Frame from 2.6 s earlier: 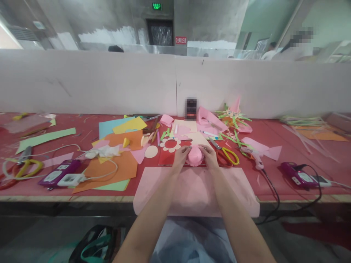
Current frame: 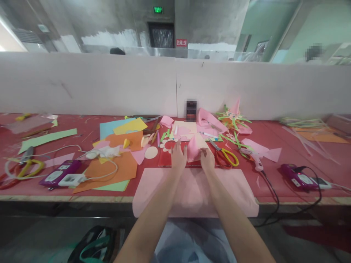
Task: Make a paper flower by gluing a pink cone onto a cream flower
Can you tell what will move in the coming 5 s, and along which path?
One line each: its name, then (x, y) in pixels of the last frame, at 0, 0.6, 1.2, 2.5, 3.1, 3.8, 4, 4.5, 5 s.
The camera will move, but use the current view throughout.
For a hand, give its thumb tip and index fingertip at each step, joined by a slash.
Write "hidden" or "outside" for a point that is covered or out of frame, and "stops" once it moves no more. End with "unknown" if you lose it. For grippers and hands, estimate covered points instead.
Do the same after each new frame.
pink paper cone: (193, 149) (194, 149) (194, 150) (194, 151) (195, 145) (191, 144) (191, 144) (192, 145) (191, 141)
cream paper flower with center hole: (169, 145) (170, 146) (168, 140) (190, 139) (194, 153) (191, 153) (191, 153) (192, 153) (194, 150)
left hand: (186, 147)/(183, 140) (186, 151)/(182, 147) (171, 150)/(173, 143) (191, 144)/(195, 141) (189, 149)/(187, 142) (187, 152)/(187, 145) (188, 152)/(186, 146) (183, 147)/(183, 141) (196, 147)/(188, 136)

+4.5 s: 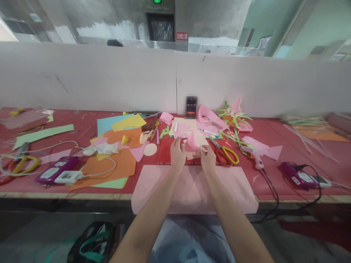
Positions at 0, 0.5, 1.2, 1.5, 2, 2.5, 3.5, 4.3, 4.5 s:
left hand: (182, 144)/(183, 138) (195, 144)/(187, 133) (191, 152)/(189, 137) (190, 154)/(188, 141) (190, 155)/(187, 142) (178, 141)/(178, 138) (179, 150)/(186, 143) (189, 145)/(187, 134) (195, 144)/(191, 132)
right hand: (203, 151)/(201, 147) (202, 145)/(201, 144) (199, 148)/(195, 141) (198, 152)/(194, 144) (199, 152)/(195, 145) (204, 146)/(199, 140) (201, 153)/(196, 144) (205, 155)/(197, 144) (206, 153)/(198, 142)

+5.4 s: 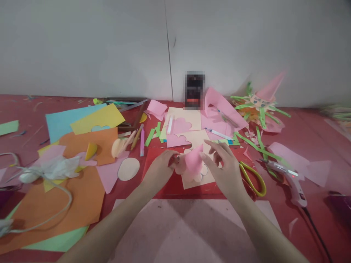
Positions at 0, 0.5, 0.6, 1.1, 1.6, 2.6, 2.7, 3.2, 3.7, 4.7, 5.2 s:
pink paper cone: (194, 160) (196, 154) (197, 154) (202, 158) (186, 146) (203, 170) (203, 171) (208, 155) (201, 160) stops
cream paper flower with center hole: (191, 169) (188, 149) (189, 149) (192, 148) (216, 161) (250, 139) (238, 151) (228, 154) stops
left hand: (174, 160)/(179, 158) (176, 152)/(177, 152) (176, 151)/(177, 154) (184, 156)/(183, 158) (196, 169)/(197, 169) (191, 164)/(193, 161) (191, 164)/(193, 165) (198, 132)/(194, 144) (193, 130)/(195, 131) (193, 126)/(196, 136) (197, 134)/(196, 138)
right hand: (203, 154)/(203, 145) (214, 161)/(211, 155) (215, 165)/(212, 157) (213, 173)/(210, 163) (208, 174)/(205, 166) (239, 151)/(237, 147) (238, 150)/(237, 148) (218, 124)/(207, 128) (200, 131)/(199, 134) (202, 135)/(201, 137) (201, 139)/(201, 141)

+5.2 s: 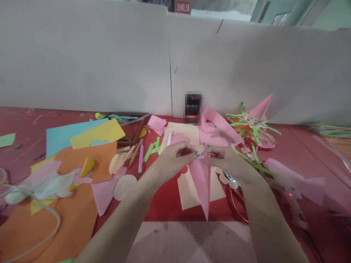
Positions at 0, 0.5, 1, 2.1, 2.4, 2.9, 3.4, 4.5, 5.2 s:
pink paper cone: (201, 179) (200, 179) (199, 179) (204, 184) (206, 187) (198, 147) (197, 138) (212, 141) (215, 140)
left hand: (197, 154)/(197, 157) (199, 156)/(200, 155) (196, 154)/(200, 157) (195, 160)/(189, 170) (196, 160)/(189, 171) (185, 138)/(184, 142) (186, 143)/(184, 142) (210, 157)/(207, 158) (212, 157)/(208, 161)
right hand: (201, 158)/(201, 160) (201, 157)/(200, 158) (201, 156)/(201, 159) (201, 166)/(200, 165) (201, 166)/(200, 163) (214, 142)/(211, 135) (211, 139)/(207, 136) (220, 132)/(212, 128) (222, 132)/(216, 128)

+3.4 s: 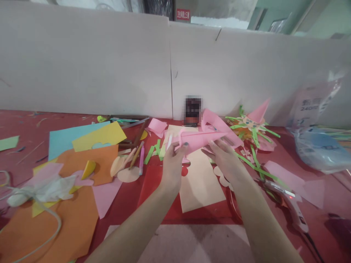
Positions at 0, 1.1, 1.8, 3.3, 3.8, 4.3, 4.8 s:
pink paper cone: (197, 141) (212, 143) stops
left hand: (187, 145)/(184, 145) (210, 160)/(207, 160) (212, 159)/(208, 163) (206, 157)/(205, 163) (204, 155)/(200, 165) (203, 155)/(202, 164) (208, 162)/(206, 166)
right hand: (211, 141)/(207, 139) (219, 135)/(211, 131) (221, 135)/(215, 131) (218, 136)/(215, 133) (216, 138)/(215, 133) (218, 136)/(216, 134) (220, 136)/(217, 134)

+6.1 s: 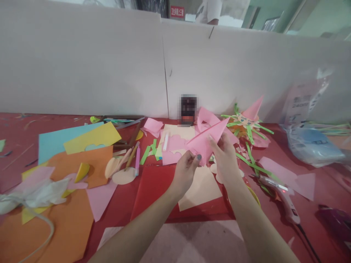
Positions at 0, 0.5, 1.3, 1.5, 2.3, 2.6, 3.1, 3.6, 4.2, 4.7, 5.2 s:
left hand: (202, 155)/(197, 164) (202, 157)/(199, 165) (203, 156)/(196, 166) (202, 157)/(195, 165) (202, 156)/(200, 161) (203, 155)/(202, 162) (200, 154)/(203, 163) (197, 151)/(197, 159) (198, 151)/(195, 161) (197, 155)/(197, 154) (197, 151)/(194, 160)

